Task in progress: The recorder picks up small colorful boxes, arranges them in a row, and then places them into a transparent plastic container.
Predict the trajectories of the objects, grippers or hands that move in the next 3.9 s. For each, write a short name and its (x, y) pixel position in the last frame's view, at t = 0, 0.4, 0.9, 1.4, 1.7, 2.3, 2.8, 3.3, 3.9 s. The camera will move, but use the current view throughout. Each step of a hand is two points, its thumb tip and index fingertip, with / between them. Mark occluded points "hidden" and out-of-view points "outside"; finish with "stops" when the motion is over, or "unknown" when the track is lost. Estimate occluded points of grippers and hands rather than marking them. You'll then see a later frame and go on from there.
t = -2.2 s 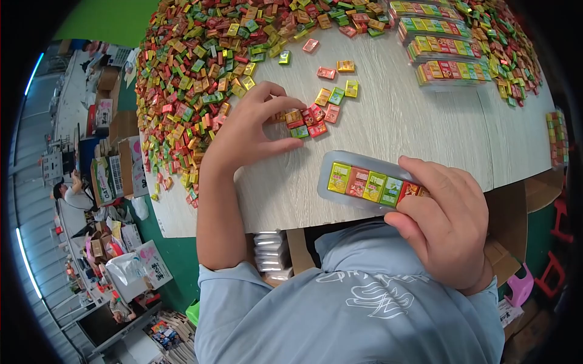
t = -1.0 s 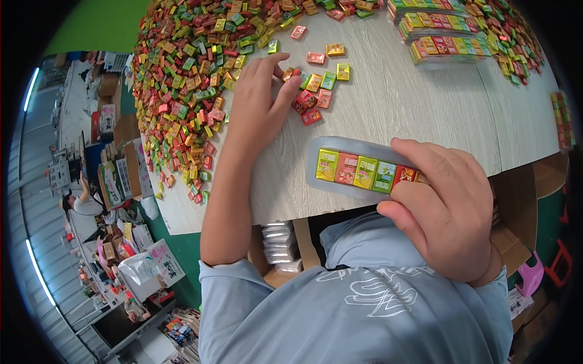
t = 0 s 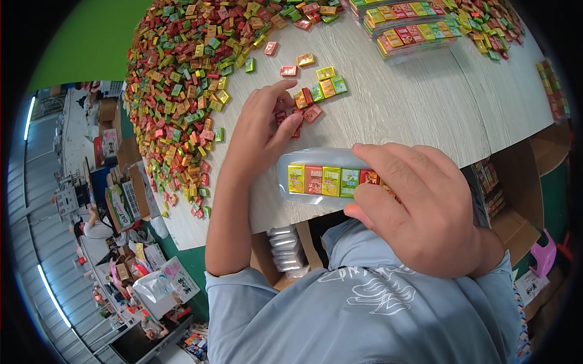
clear tray of colorful boxes: (344, 182) (341, 181) (351, 182) (361, 179) (371, 173) (367, 163) (478, 77) hidden hidden
left hand: (298, 116)/(292, 84) (303, 124)/(290, 92) (326, 209)/(322, 151) (327, 206)/(320, 142) (321, 215)/(317, 131) (300, 213)/(300, 139) (288, 205)/(288, 141) (280, 205)/(297, 142) (292, 114)/(285, 97)
right hand: (361, 216)/(374, 193) (357, 214)/(366, 191) (350, 213)/(368, 189) (350, 213)/(373, 190) (356, 215)/(381, 190) (350, 208)/(366, 176) (498, 110)/(505, 95) unknown

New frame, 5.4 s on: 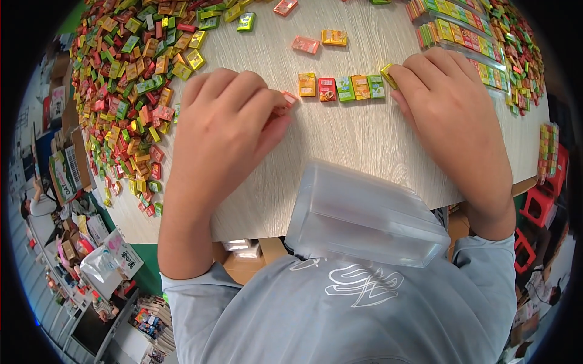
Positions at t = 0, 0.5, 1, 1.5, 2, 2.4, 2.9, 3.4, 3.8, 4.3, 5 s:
row of small colorful boxes: (343, 88) (344, 89) (339, 90) (338, 95) (334, 94) (319, 77) (381, 243) (375, 224) (368, 207) (375, 223) (375, 232)
left hand: (282, 120)/(278, 108) (293, 106)/(282, 91) (304, 107)/(312, 71) (315, 110)/(312, 80) (321, 108)/(321, 85) (302, 89)/(307, 57) (316, 205)/(366, 199) (333, 217)/(347, 193) (336, 213)/(338, 186) (325, 211)/(276, 153) (327, 218)/(261, 152)
right hand: (407, 94)/(402, 73) (399, 105)/(394, 81) (371, 108)/(361, 71) (361, 107)/(356, 78) (352, 104)/(352, 76) (340, 90)/(348, 55) (399, 241)/(424, 231) (391, 238)/(411, 218) (385, 237)/(404, 217) (390, 239)/(419, 213) (382, 239)/(411, 215)

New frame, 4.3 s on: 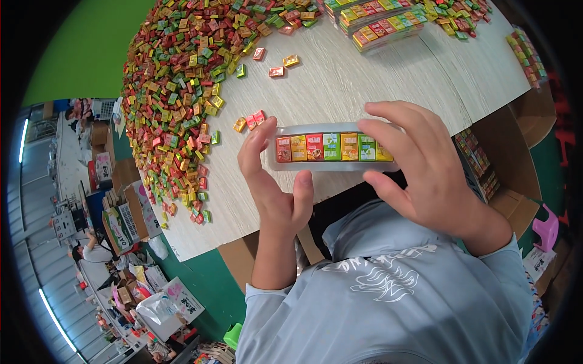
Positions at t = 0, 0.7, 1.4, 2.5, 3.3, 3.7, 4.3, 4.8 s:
row of small colorful boxes: (332, 147) (330, 149) (326, 154) (342, 149) (446, 128) (482, 73) (531, 67) (527, 62)
left hand: (312, 166)/(259, 126) (312, 167)/(250, 127) (335, 183)/(270, 131) (351, 199)/(265, 165) (350, 210)/(274, 174) (296, 203)/(227, 136) (257, 180)/(216, 138) (250, 170)/(217, 135)
right hand: (373, 175)/(363, 129) (360, 171)/(343, 124) (364, 184)/(345, 131) (386, 191)/(382, 148) (441, 168)/(437, 152) (495, 97)/(499, 81) (527, 74)/(533, 74) (524, 67)/(532, 67)

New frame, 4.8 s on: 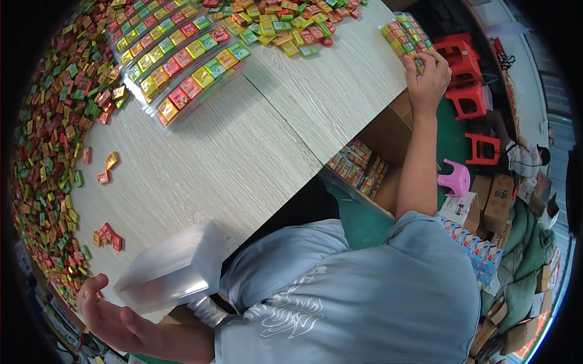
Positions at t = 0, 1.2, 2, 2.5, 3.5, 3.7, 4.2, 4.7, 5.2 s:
small orange box: (111, 160) (111, 160) (111, 154) (124, 206) hidden hidden hidden hidden (127, 185)
small pink box: (104, 177) (104, 177) (104, 177) (118, 215) (124, 207) (125, 206) (123, 184) (121, 185) (119, 189)
left hand: (117, 307)/(81, 280) (119, 238)/(103, 224) (126, 236)/(114, 220) (130, 231)/(116, 223) (102, 242)/(92, 235) (101, 243)/(93, 236) (103, 246)/(91, 233) (108, 244)/(94, 226) (106, 252)/(95, 244)
right hand: (404, 57)/(416, 54) (311, 46)/(302, 36) (124, 147)/(105, 147) (138, 211)/(117, 200) (133, 209)/(120, 197) (133, 208)/(121, 196) (132, 189)/(119, 176) (130, 190)/(116, 175) (127, 198)/(121, 179)

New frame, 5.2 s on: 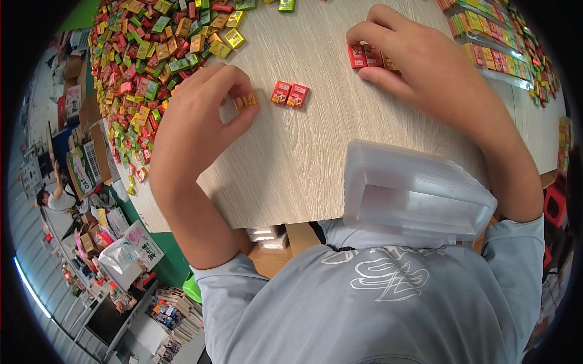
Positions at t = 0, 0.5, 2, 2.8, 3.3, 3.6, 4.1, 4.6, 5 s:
small orange box: (246, 101) (299, 91) (331, 77) (331, 77) (331, 77) (331, 77) (338, 83) stops
small pink box: (373, 56) (373, 61) (368, 68) (368, 68) (368, 68) (367, 69) (367, 75) (367, 76) hidden
small green box: (287, 5) (287, 5) (291, 5) (294, 94) (294, 86) (302, 87) (306, 88) stops
left hand: (248, 108)/(242, 90) (280, 100)/(313, 61) (306, 92)/(298, 67) (269, 99)/(262, 71) (295, 101)/(289, 63) (315, 105)/(311, 66) (321, 102)/(315, 73) stops
right hand: (368, 72)/(366, 48) (365, 74)/(365, 55) (300, 14)/outside (308, 92)/(300, 80) (393, 84)/(373, 43) (373, 89)/(358, 54) (363, 91)/(356, 64) (358, 88)/(355, 67) (355, 91)/(348, 68)

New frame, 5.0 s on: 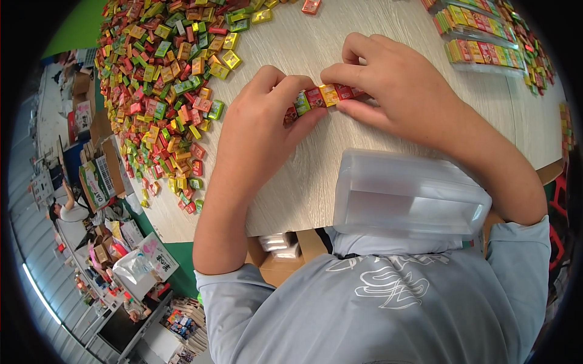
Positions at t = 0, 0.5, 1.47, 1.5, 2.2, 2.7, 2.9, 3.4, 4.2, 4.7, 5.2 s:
stack of clear plastic trays: (410, 195) (410, 195) (410, 195) (410, 195) (410, 195) (398, 202) (383, 207) (381, 206) (413, 196) (413, 196) (412, 203)
row of mostly red small boxes: (329, 95) (327, 89) (406, 191) (405, 193) (402, 191) (398, 195) (377, 194) (367, 193) hidden hidden hidden
small orange box: (329, 95) (329, 89) (414, 202) (413, 203) (407, 197) (407, 202) (385, 198) hidden hidden hidden hidden
small green box: (302, 103) (299, 96) (363, 193) (363, 194) (359, 186) hidden hidden hidden hidden hidden hidden
left hand: (319, 113)/(307, 88) (317, 106)/(305, 80) (367, 199)/(379, 168) (368, 200)/(379, 168) (374, 209)/(360, 181) (366, 218)/(338, 164) (351, 226)/(319, 153) (361, 234)/(264, 149) (348, 237)/(264, 154) (358, 234)/(252, 157) (230, 173)/(166, 119)
right hand: (348, 100)/(338, 79) (343, 97)/(334, 74) (428, 212)/(433, 185) (427, 212)/(433, 185) (421, 215)/(434, 194) (409, 226)/(430, 183) (388, 222)/(406, 179) (389, 213)/(406, 187) unknown

